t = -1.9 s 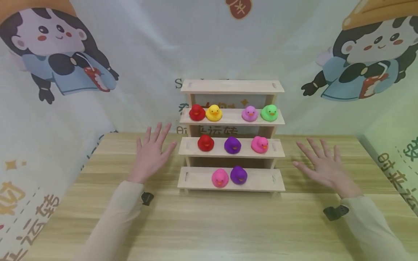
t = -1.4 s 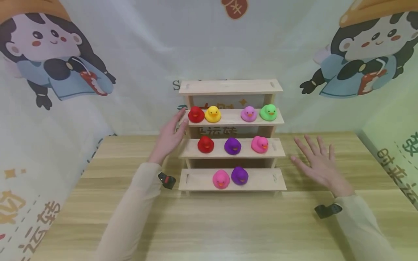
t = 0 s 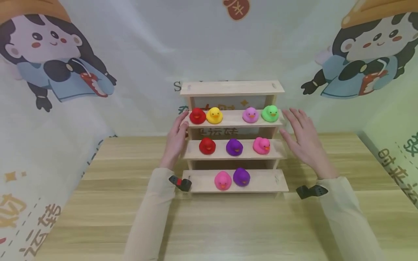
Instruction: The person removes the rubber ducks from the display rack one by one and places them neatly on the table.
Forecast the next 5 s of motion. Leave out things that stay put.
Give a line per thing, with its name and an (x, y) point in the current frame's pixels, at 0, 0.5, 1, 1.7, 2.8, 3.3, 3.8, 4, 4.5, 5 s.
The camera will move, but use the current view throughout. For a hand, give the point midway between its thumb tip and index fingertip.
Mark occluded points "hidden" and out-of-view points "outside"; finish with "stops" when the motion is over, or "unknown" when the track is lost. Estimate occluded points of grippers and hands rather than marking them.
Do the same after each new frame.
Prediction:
green rubber duck: (270, 114) (270, 114) (271, 114) (286, 117) (296, 137) (294, 147) (294, 152) stops
right hand: (271, 120) (262, 112) (263, 112) (278, 114) (286, 134) (284, 143) (284, 148) (285, 149) (286, 145) (286, 134)

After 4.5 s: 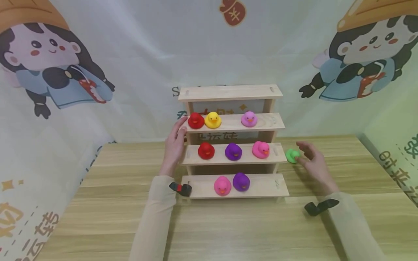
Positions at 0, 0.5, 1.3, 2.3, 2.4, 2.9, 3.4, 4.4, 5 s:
lilac rubber duck: (249, 119) (249, 119) (249, 119) (249, 119) (249, 119) (249, 120) (251, 121) (292, 120) (310, 125)
right hand: (286, 148) (285, 138) (269, 125) (243, 114) (240, 115) (239, 117) (243, 119) (281, 118) (297, 123)

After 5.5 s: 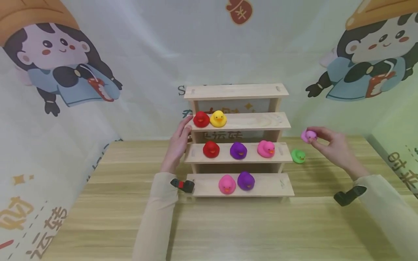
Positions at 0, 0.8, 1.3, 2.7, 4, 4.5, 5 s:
lilac rubber duck: (310, 136) (312, 150) (313, 157) stops
right hand: (296, 135) (300, 147) (300, 153) (301, 141) (269, 124) (247, 129) (230, 126)

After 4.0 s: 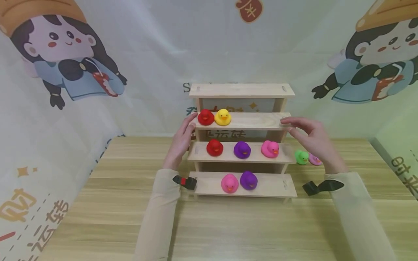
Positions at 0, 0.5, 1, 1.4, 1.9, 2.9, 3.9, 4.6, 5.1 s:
yellow rubber duck: (223, 117) (223, 117) (223, 117) (223, 117) (223, 118) (230, 121) (257, 121) (293, 118) (316, 119)
right hand: (273, 124) (252, 128) (235, 125) (223, 115) (218, 116) (224, 119) (250, 119) (284, 114) (304, 116)

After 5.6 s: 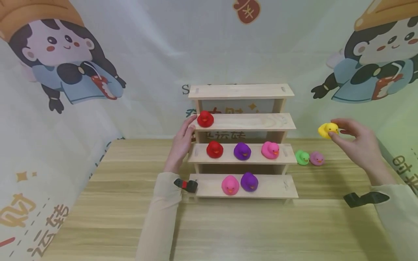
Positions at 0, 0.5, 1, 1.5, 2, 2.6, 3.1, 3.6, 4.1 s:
yellow rubber duck: (329, 130) (336, 140) (335, 150) (334, 157) stops
right hand: (316, 128) (324, 137) (323, 147) (323, 153) (321, 155) (321, 156) (318, 150) (305, 143) (296, 136)

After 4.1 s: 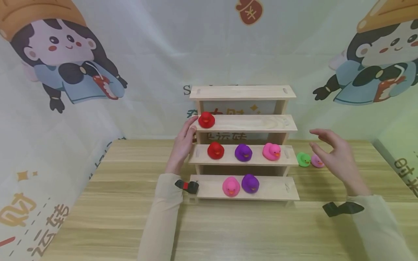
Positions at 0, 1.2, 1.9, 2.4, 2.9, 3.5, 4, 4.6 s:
red rubber duck: (206, 120) (206, 120) (206, 120) (206, 120) (206, 120) (207, 120) (216, 115) (244, 115)
left hand: (193, 121) (193, 121) (193, 121) (193, 121) (193, 121) (193, 121) (192, 121) (182, 129)
right hand: (298, 137) (257, 127) (238, 122) (218, 120) (203, 117) (204, 119) (213, 115) (241, 114)

